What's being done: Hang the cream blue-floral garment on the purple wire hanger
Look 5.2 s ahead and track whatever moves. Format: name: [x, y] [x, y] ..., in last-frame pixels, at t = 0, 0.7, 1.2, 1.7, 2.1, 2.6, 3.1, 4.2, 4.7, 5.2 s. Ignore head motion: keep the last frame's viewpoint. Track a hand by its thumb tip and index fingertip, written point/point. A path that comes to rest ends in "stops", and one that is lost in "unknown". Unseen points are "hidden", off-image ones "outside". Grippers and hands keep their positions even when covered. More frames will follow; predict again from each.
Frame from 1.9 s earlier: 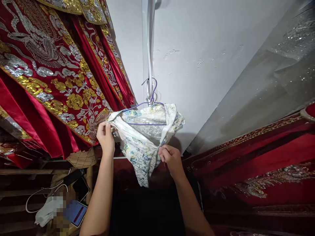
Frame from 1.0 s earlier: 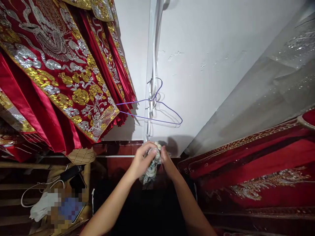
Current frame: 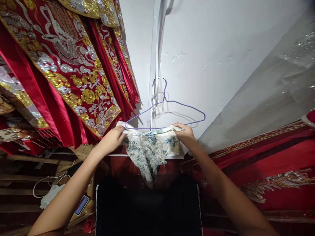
cream blue-floral garment: [150, 149] [162, 144] [161, 148] [160, 150] [129, 168] [147, 143] [159, 143] [149, 136] [154, 135] [148, 135]
purple wire hanger: [165, 113] [157, 108] [159, 106] [145, 115] [137, 143] [148, 98] [153, 105] stops
left hand: [127, 135]/[125, 138] [132, 109]/[134, 109] [133, 114]/[134, 110] [152, 119]/[155, 113] [132, 147]/[133, 148] [127, 115]/[122, 108] [142, 132]/[138, 129] [156, 157]/[157, 154] [145, 156]/[145, 156] [152, 159]/[154, 159]
right hand: [173, 131]/[171, 129] [195, 124]/[195, 123] unknown

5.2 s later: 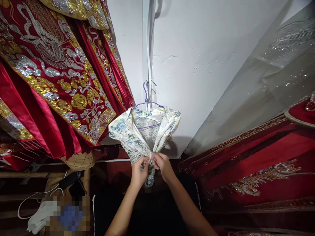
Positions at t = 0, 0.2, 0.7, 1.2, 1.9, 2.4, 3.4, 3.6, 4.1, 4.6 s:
cream blue-floral garment: [144, 138] [143, 139] [148, 143] [141, 136] [153, 168] [147, 158] [144, 150] [156, 147] [162, 143] [151, 146]
purple wire hanger: [148, 110] [148, 110] [148, 110] [148, 110] [148, 110] [148, 110] [158, 113] [160, 109] [157, 105] [150, 106]
left hand: [150, 162]/[152, 161] [152, 161]/[154, 162] [145, 123]/[146, 118] [103, 123]/[105, 127] [158, 150]/[161, 150] [134, 165]/[132, 168] [125, 120]/[132, 115] [126, 118]/[132, 118] [125, 105]/[128, 107] [125, 111]/[126, 115]
right hand: [152, 151]/[153, 158] [157, 124]/[157, 130] [149, 121]/[147, 129] [150, 146]/[150, 154] [162, 146]/[143, 150] [154, 130]/[150, 118] [164, 134]/[161, 122] [186, 122]/[194, 106] [189, 115]/[190, 117] [180, 124]/[171, 124]

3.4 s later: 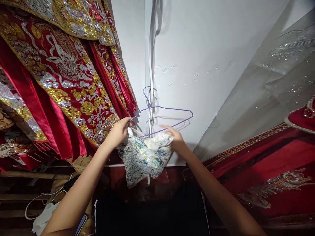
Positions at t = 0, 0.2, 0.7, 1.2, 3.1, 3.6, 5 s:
cream blue-floral garment: [146, 155] [158, 152] [163, 148] [152, 151] [167, 140] [157, 144] [162, 140]
purple wire hanger: [157, 119] [160, 115] [158, 111] [152, 111] [169, 106] [156, 115] [152, 112]
left hand: [128, 125]/[135, 120] [129, 123]/[134, 123] [128, 112]/[131, 113] [129, 117]/[129, 120] [122, 142]/[132, 142] [130, 153]/[131, 149] [160, 166]/[161, 168]
right hand: [166, 139]/[163, 128] [187, 128]/[195, 112] [190, 121]/[191, 123] [182, 129]/[173, 129] [201, 117]/[195, 118] [192, 121]/[193, 114] [159, 159]/[159, 166]

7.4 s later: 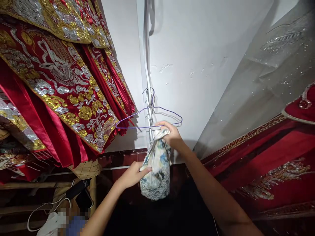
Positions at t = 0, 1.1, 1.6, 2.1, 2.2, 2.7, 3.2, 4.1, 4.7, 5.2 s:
cream blue-floral garment: [156, 165] [155, 152] [169, 147] [159, 151] [157, 149] [160, 172] [144, 159] [157, 142] [154, 140] [157, 144]
purple wire hanger: [150, 117] [170, 117] [157, 109] [153, 110] [153, 110] [150, 126] [141, 128] [150, 117] stops
left hand: [150, 164]/[149, 171] [137, 122]/[139, 120] [131, 116]/[131, 114] [130, 119]/[132, 119] [131, 116]/[133, 115] [152, 132]/[153, 132] [131, 118]/[133, 119] [138, 129]/[134, 122] [154, 160]/[154, 157] [156, 162]/[155, 164]
right hand: [159, 136]/[154, 129] [180, 142]/[175, 124] unknown

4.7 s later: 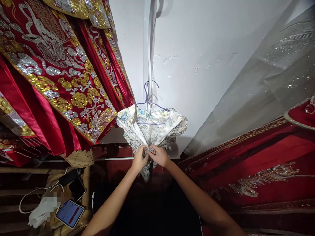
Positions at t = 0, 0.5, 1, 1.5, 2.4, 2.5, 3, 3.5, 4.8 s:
cream blue-floral garment: [150, 134] [153, 139] [145, 138] [147, 143] [148, 139] [148, 139] [148, 139] [150, 167] [160, 142]
purple wire hanger: [149, 110] [149, 110] [149, 110] [149, 110] [149, 110] [149, 110] [149, 110] [149, 110] [158, 112]
left hand: [148, 154]/[148, 151] [150, 156]/[149, 158] [153, 161]/[150, 164] [146, 135]/[145, 128] [149, 118]/[150, 120] [145, 114]/[146, 116] [116, 137]/[120, 138] [151, 142]/[153, 139] [127, 119]/[130, 117]
right hand: [148, 153]/[149, 152] [151, 149]/[152, 148] [150, 121]/[155, 121] [150, 118]/[152, 115] [150, 122]/[151, 125] [148, 126]/[151, 129] [149, 149]/[152, 155] [151, 144]/[142, 146] [187, 122]/[190, 113]

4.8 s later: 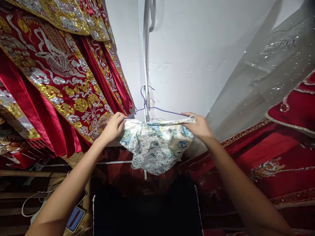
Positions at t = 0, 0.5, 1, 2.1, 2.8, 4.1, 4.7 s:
cream blue-floral garment: [157, 143] [154, 148] [150, 148] [152, 147] [141, 142] [150, 137] [150, 136]
purple wire hanger: [153, 115] [143, 112] [130, 114] [163, 110] [148, 109] stops
left hand: [125, 122]/[128, 120] [120, 118]/[120, 121] [127, 115]/[126, 110] unknown
right hand: [181, 124]/[184, 115] [183, 115]/[175, 115] [186, 119]/[165, 126] [182, 116]/[177, 114] [154, 142]/[152, 146] [152, 112]/[152, 119] [148, 131]/[150, 137]

